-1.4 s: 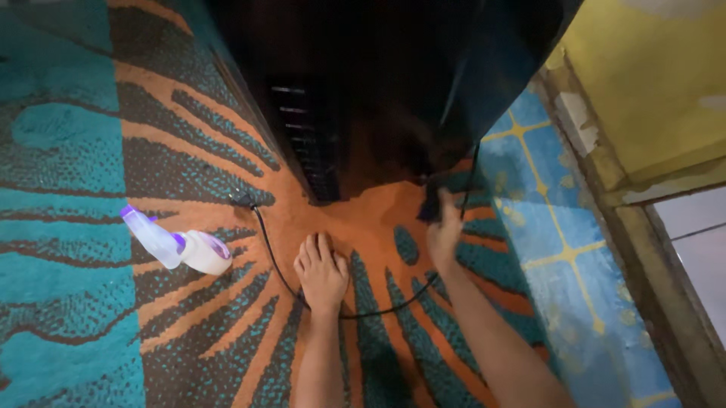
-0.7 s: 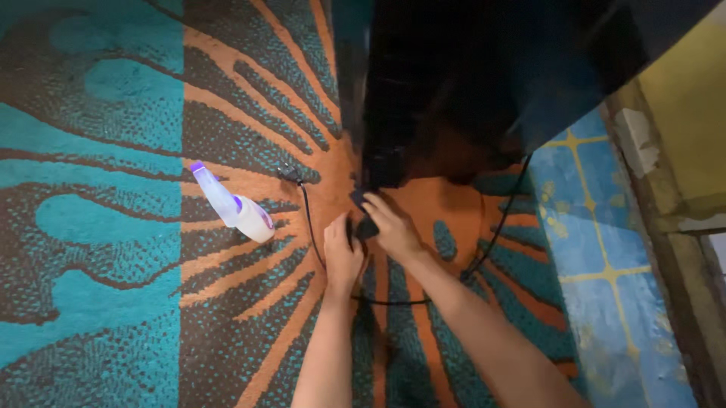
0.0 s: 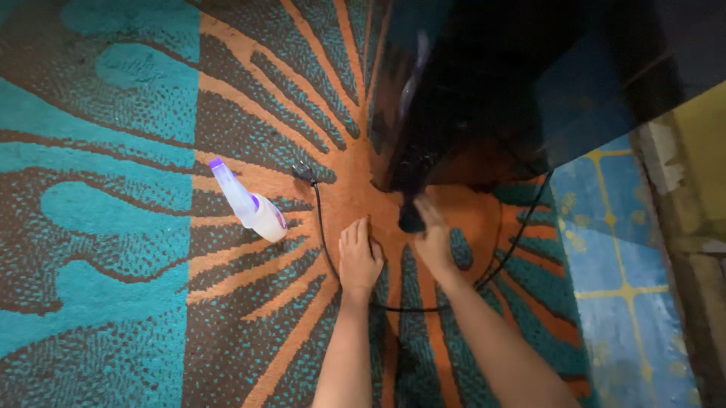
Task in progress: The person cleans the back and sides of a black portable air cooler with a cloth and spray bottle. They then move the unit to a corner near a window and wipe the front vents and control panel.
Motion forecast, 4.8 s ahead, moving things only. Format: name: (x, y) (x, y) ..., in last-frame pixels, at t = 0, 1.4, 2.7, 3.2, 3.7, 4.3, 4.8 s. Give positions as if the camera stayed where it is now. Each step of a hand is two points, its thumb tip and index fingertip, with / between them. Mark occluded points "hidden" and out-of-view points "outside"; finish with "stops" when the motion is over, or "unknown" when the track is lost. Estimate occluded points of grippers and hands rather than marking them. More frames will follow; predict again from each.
black portable air cooler: (499, 74) (499, 74) (499, 74) (499, 74) outside outside outside
dark cleaning cloth: (411, 215) (470, 218) (660, 256) hidden hidden hidden hidden
black power cord with plug: (408, 309) (408, 313) (620, 261) hidden hidden hidden hidden
left hand: (372, 241)/(365, 215) (357, 300)/(360, 289) (518, 208)/(557, 180) unknown
right hand: (415, 226)/(416, 199) (479, 196)/(485, 192) (605, 259)/(588, 207) unknown

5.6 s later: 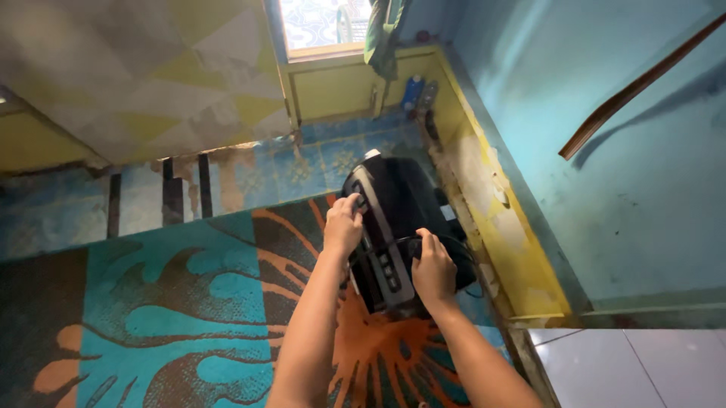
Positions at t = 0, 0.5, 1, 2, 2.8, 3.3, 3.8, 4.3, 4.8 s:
black portable air cooler: (403, 232) (402, 203) (413, 176) (415, 105) (423, 41) (434, 23) (436, 12) (435, 0) (433, 1)
dark cleaning cloth: (415, 247) (443, 197) (459, 137) (463, 61) (469, 9) outside outside outside outside
black power cord with plug: (403, 239) (425, 203) (438, 161) (447, 92) (447, 46) (457, 32) stops
left hand: (359, 208)/(356, 191) (357, 163)/(346, 151) (356, 131)/(353, 132) (364, 77)/(362, 82) (374, 14)/(372, 16) (389, 10)/(385, 14) stops
right hand: (419, 251)/(420, 230) (447, 202)/(440, 185) (457, 139)/(453, 129) (460, 56)/(463, 60) (467, 4)/(468, 3) outside outside outside outside

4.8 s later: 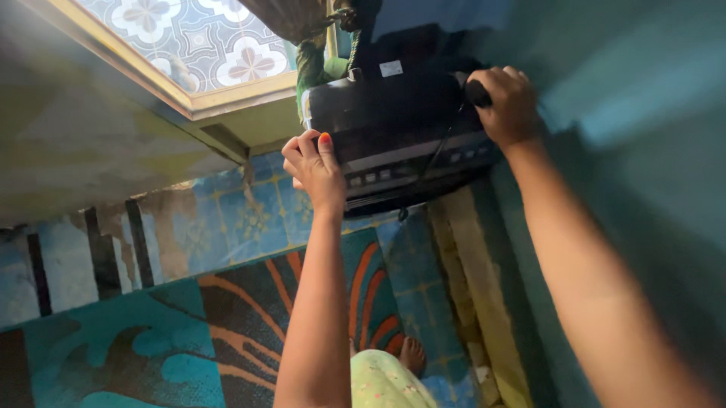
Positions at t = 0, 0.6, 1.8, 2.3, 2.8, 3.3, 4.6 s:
black portable air cooler: (403, 138) (413, 140) (404, 187) stops
dark cleaning cloth: (478, 94) (541, 104) (450, 185) (507, 120) (527, 68) outside hidden
black power cord with plug: (446, 136) (456, 136) (487, 133) (425, 124) (455, 24) outside outside
left hand: (324, 136)/(319, 133) (330, 135)/(324, 129) (352, 137)/(334, 122) (381, 166)/(367, 148) (421, 10)/outside outside unknown
right hand: (469, 85)/(471, 83) (539, 97)/(539, 94) (445, 159)/(445, 157) (477, 95)/(465, 104) (495, 5)/outside outside unknown

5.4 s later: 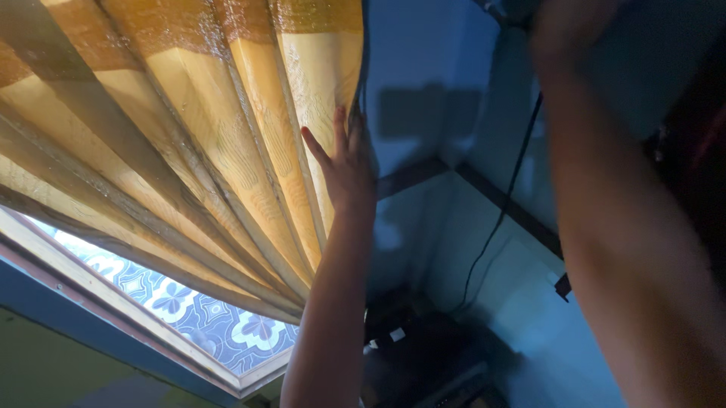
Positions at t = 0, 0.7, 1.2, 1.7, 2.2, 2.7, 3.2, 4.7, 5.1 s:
dark cleaning cloth: (531, 236) (513, 388) outside outside outside outside outside outside outside
black power cord with plug: (507, 202) (511, 363) stops
left hand: (360, 161)/(361, 117) outside/(379, 394) outside outside outside outside outside outside outside
right hand: (551, 12)/outside (524, 364)/(515, 356) outside outside outside outside outside outside outside

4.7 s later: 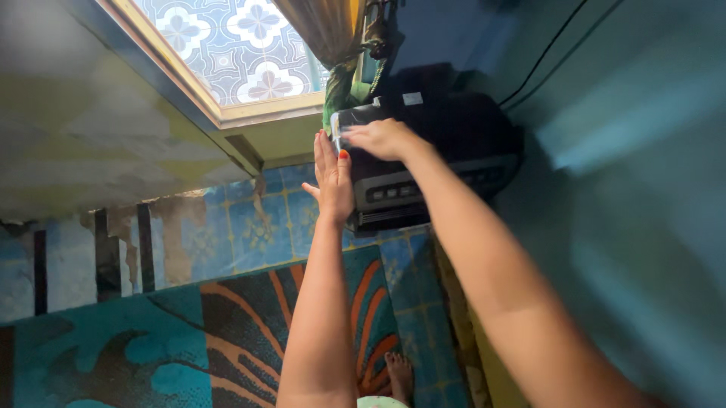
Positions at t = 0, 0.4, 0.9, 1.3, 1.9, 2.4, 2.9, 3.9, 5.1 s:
dark cleaning cloth: (365, 127) (526, 136) (370, 180) (504, 146) (469, 117) (390, 136) (428, 137) (503, 139) (416, 86)
left hand: (344, 151)/(321, 131) (347, 149)/(327, 130) (344, 154)/(326, 131) (348, 148)/(328, 127) (345, 136)/(337, 112) (356, 122)/(353, 98) (353, 98)/(342, 71) (338, 114)/(318, 82) (309, 153)/(286, 124)
right hand: (355, 142)/(350, 130) (513, 131)/(521, 116) (370, 189)/(364, 155) (474, 138)/(494, 112) (438, 130)/(442, 103) (371, 135)/(373, 117) (479, 92)/(488, 77) (489, 130)/(516, 117) (410, 95)/(417, 71)

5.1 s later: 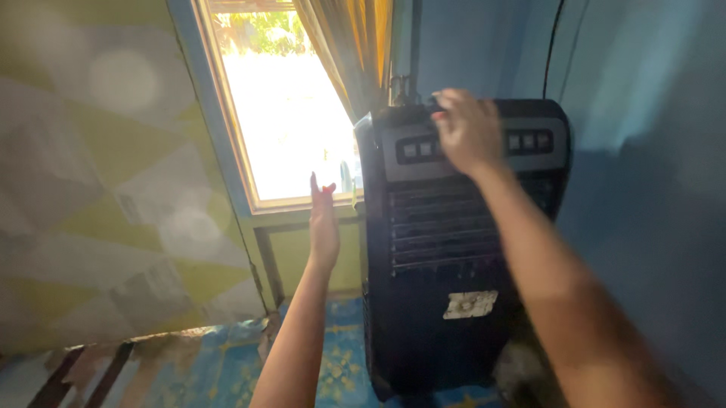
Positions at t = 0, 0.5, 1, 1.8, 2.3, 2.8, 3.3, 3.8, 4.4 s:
dark cleaning cloth: (445, 108) (521, 161) (512, 125) (440, 122) (569, 169) (566, 192) (550, 233) (561, 214) (543, 256)
left hand: (326, 188)/(309, 172) (395, 210)/(338, 180) (386, 207)/(333, 188) (387, 212)/(336, 195) (384, 213)/(336, 200) (386, 218)/(336, 203) (385, 221)/(336, 208) (386, 226)/(335, 210) (386, 228)/(336, 211)
right hand: (439, 114)/(442, 94) (492, 162)/(513, 131) (474, 129)/(484, 98) (427, 143)/(428, 113) (560, 165)/(587, 143) (559, 200)/(578, 182) (545, 231)/(568, 211) (554, 218)/(573, 199) (533, 256)/(549, 235)

